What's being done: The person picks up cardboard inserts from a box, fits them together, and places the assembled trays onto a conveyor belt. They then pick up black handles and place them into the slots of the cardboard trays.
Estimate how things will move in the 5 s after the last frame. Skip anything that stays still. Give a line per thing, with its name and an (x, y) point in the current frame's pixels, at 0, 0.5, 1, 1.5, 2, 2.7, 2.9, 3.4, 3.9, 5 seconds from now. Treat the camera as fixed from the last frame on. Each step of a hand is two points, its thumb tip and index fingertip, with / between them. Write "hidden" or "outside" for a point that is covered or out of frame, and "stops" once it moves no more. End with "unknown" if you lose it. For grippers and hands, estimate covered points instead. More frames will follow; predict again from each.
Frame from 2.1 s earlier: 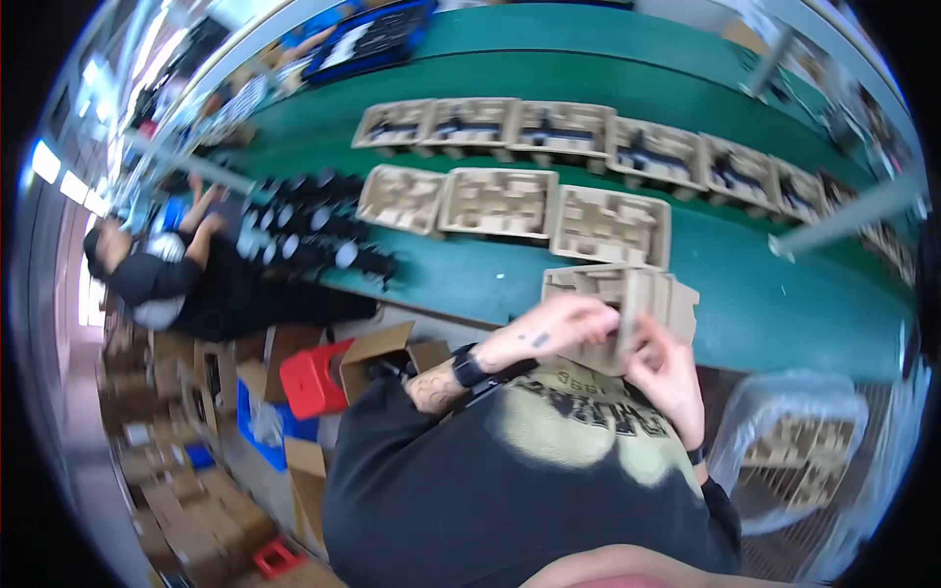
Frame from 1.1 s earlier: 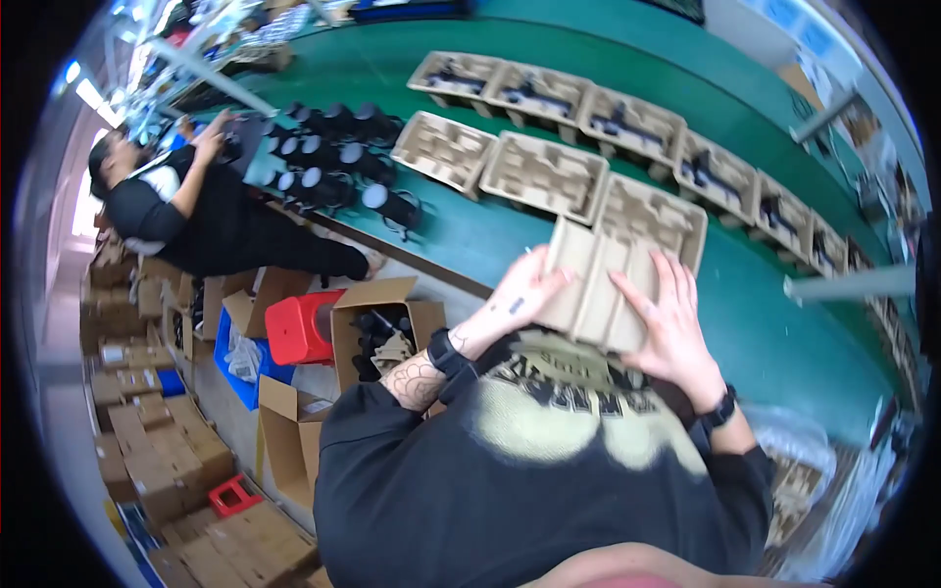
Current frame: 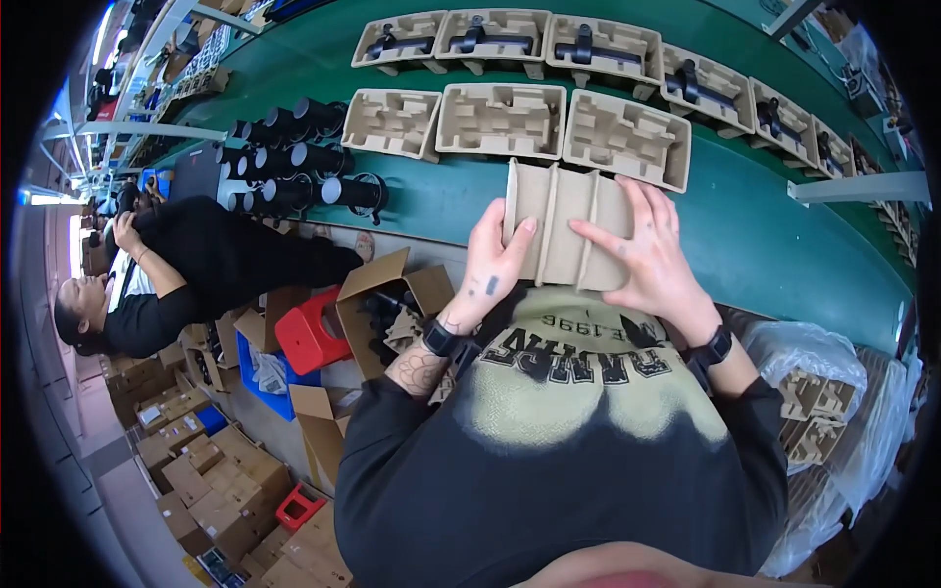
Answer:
molded cardboard tray: (528, 223) (495, 241) (468, 277) (453, 271) (414, 228) (420, 211) (429, 212) stops
molded cardboard tray: (569, 228) (522, 254) (480, 296) (473, 299) (524, 282) (549, 263) (527, 262) (616, 269) (666, 264) (651, 323)
molded cardboard tray: (612, 235) (580, 258) (552, 303) (555, 306) (607, 301) (621, 288) (586, 280) (649, 275) (686, 266) (702, 320)
left hand: (520, 244)/(520, 230) (493, 243)/(493, 225) (470, 273)/(472, 254) (458, 263)/(460, 248) (389, 241)/(386, 231) (503, 225)/(495, 211) (561, 266)/(560, 258) (603, 246)/(605, 240) (637, 243)/(634, 233) (614, 282)/(616, 272)
right hand: (617, 305)/(585, 245) (593, 326)/(558, 262) (567, 361)/(528, 301) (570, 353)/(526, 296) (610, 352)/(588, 289) (613, 331)/(643, 256) (592, 326)/(597, 245) (656, 329)/(649, 244) (680, 325)/(679, 248) (684, 361)/(684, 290)

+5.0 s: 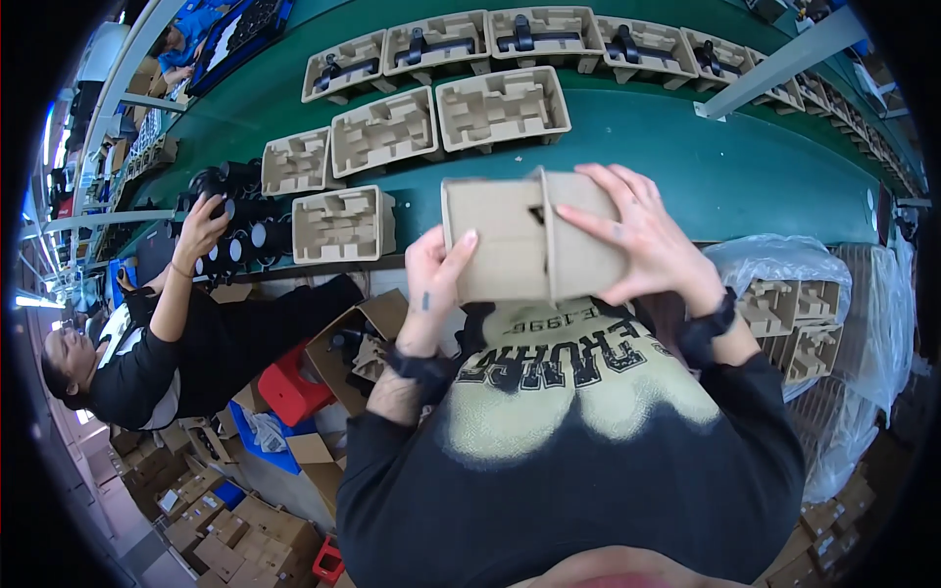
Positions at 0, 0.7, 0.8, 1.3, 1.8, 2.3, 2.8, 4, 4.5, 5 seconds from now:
molded cardboard tray: (493, 240) (437, 237) (435, 228) (443, 203) stops
molded cardboard tray: (587, 235) (615, 203) (581, 212) (558, 181) (533, 177) stops
molded cardboard tray: hidden hidden hidden (774, 308) (774, 308) (777, 303) (754, 290) (758, 166) (592, 85) (578, 85)
molded cardboard tray: hidden hidden hidden hidden hidden hidden hidden (789, 304) (789, 304) (757, 301)
left hand: (488, 229)/(492, 221) (479, 221)/(470, 223) (494, 207)/(480, 213) (506, 203)/(485, 190) (662, 214)/(666, 194) (726, 287)/(723, 283) (695, 252)/(682, 251) (719, 116)/(706, 109) (608, 138)/(601, 126) (684, 274)/(674, 271)
right hand: (597, 290)/(553, 211) (660, 239)/(669, 190) (658, 228)/(661, 187) (611, 201)/(634, 175) (754, 306)/(745, 305) (771, 315)/(784, 322) (772, 314)/(778, 309) (816, 215)/(823, 194) (651, 106)/(657, 81) (765, 310)/(771, 305)

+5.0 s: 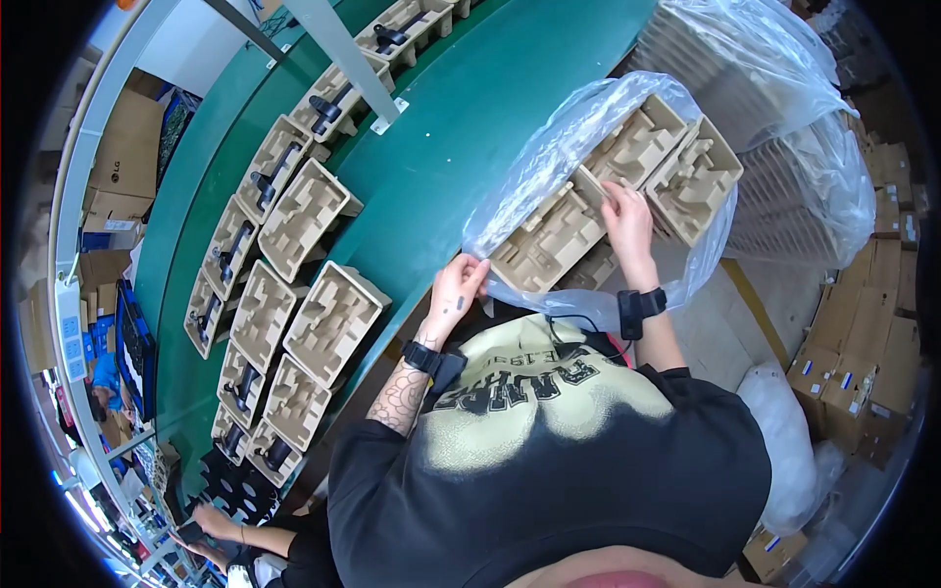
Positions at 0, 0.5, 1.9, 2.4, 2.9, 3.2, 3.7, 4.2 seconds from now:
molded cardboard tray: (551, 235) (535, 232) (335, 248) (340, 291) (309, 305) (263, 324) (252, 357) (287, 293)
molded cardboard tray: hidden hidden (424, 191) (438, 227) (439, 221) (437, 217) (466, 233) (477, 199)
left hand: (494, 268)/(486, 274) (480, 242)/(470, 228) (375, 219)/(383, 213) (379, 251)/(379, 234) (365, 243)/(364, 223) (358, 267)/(353, 242) (353, 311)/(351, 280) (381, 284)/(374, 255)
right hand: (606, 201)/(609, 189) (586, 210)/(597, 200) (404, 287)/(372, 254) (490, 255)/(405, 206) (496, 258)/(409, 205) (521, 280)/(429, 218) (562, 305)/(471, 258) (575, 279)/(498, 223)

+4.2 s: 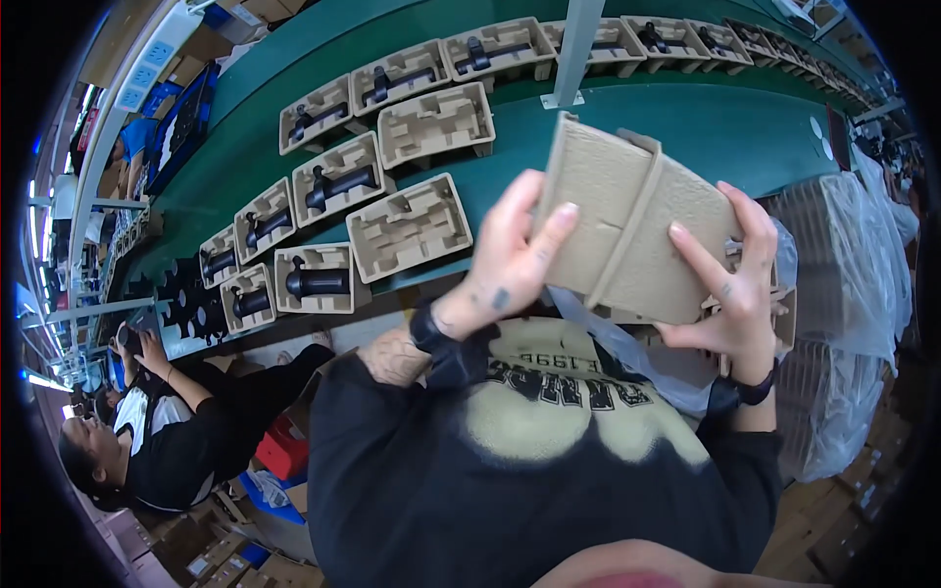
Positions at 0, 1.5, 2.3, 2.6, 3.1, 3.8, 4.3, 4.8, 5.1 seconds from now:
molded cardboard tray: (591, 209) (564, 187) (628, 263) (600, 293) (511, 246) (542, 235) (502, 253) (554, 318) (513, 337)
molded cardboard tray: (679, 247) (617, 229) (701, 327) (704, 344) (631, 285) (639, 250) (614, 292) (617, 329) (607, 351)
left hand: (557, 247)/(561, 218) (576, 176)/(571, 159) (601, 273)/(619, 220) (580, 345)/(590, 283) (516, 320)/(521, 291) (495, 271)/(497, 252) (524, 330)/(534, 302) (564, 364)/(570, 313) (533, 343)/(542, 315)
right hand: (681, 351)/(682, 276) (643, 298)/(631, 191) (673, 420)/(679, 381) (669, 432)/(654, 398) (715, 389)/(718, 356) (651, 300)/(642, 266) (654, 389)/(675, 338) (594, 362)/(627, 250) (596, 389)/(603, 296)

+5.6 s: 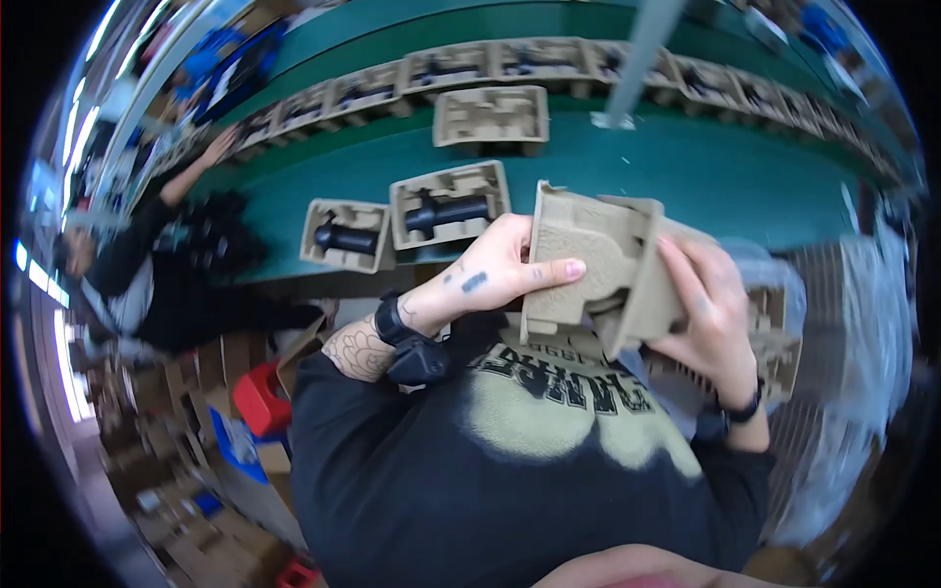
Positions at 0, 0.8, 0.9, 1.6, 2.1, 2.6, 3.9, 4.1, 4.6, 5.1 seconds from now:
molded cardboard tray: (570, 265) (300, 177) (270, 166) (250, 160) (252, 139) (270, 164) (217, 153) (213, 157) (222, 167) (237, 187)
molded cardboard tray: (654, 276) (352, 157) (299, 144) (272, 142) (275, 124) (297, 145) hidden hidden hidden (253, 175)
left hand: (586, 278)/(592, 251) (284, 220)/(294, 204) (257, 229)/(258, 216) (250, 225)/(246, 214) (240, 206)/(240, 193) (249, 229)/(245, 224) (200, 202)/(201, 190) (202, 203)/(204, 193) (205, 208)/(210, 198) (236, 188)/(249, 184)
right hand: (640, 341)/(648, 254) (403, 219)/(358, 145) (346, 198)/(311, 116) (271, 184)/(273, 149) (273, 173)/(283, 133) (266, 163)/(268, 103) (233, 184)/(293, 82) (222, 200)/(252, 96) (228, 233)/(204, 152) (264, 211)/(229, 173)

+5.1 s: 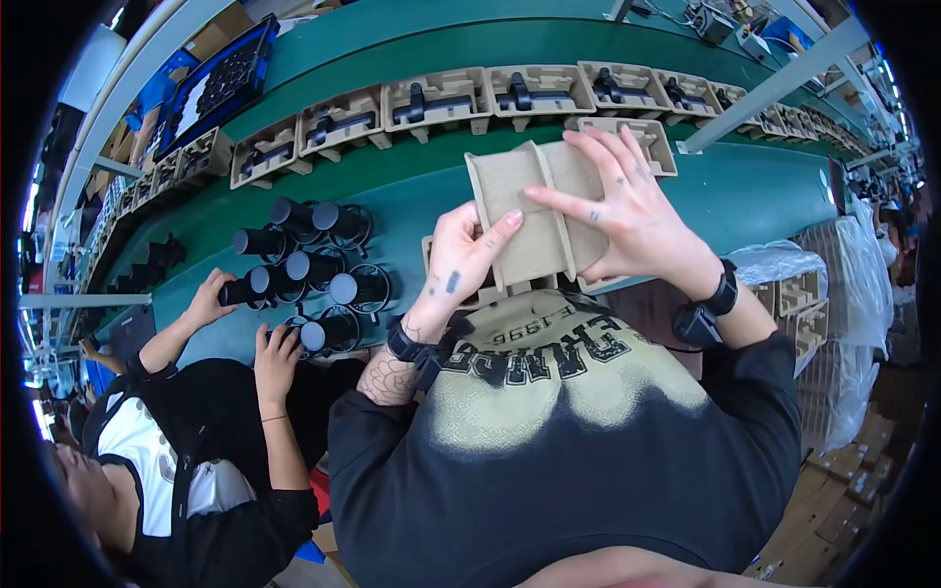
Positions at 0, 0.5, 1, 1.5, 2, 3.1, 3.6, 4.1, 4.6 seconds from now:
molded cardboard tray: (518, 218) (438, 164) (407, 180) (401, 205) (405, 202) (359, 202) stops
molded cardboard tray: (593, 206) (564, 174) (638, 110) (514, 132) (537, 166) (499, 168) stops
black cylindrical handle: (360, 288) (360, 288) (360, 288) (360, 288) (360, 288) (336, 290) (348, 260) (367, 210) (355, 214)
black cylindrical handle: (329, 332) (329, 332) (329, 332) (329, 332) (329, 332) (329, 332) (329, 332) (318, 336) (410, 231)
left hand: (521, 219)/(525, 212) (405, 162)/(411, 155) (465, 171)/(455, 175) (464, 191)/(443, 195) (487, 188)/(463, 165) (345, 308)/(320, 285) (352, 308)/(363, 297) (304, 338)/(289, 326) (370, 272)/(382, 265)
right hand: (590, 260)/(535, 192) (608, 229)/(587, 150) (660, 184)/(701, 146) (560, 176)/(569, 148) (594, 194)/(591, 179) (408, 254)/(398, 237) (378, 265)/(363, 225) (399, 231)/(380, 198) (406, 254)/(410, 212)

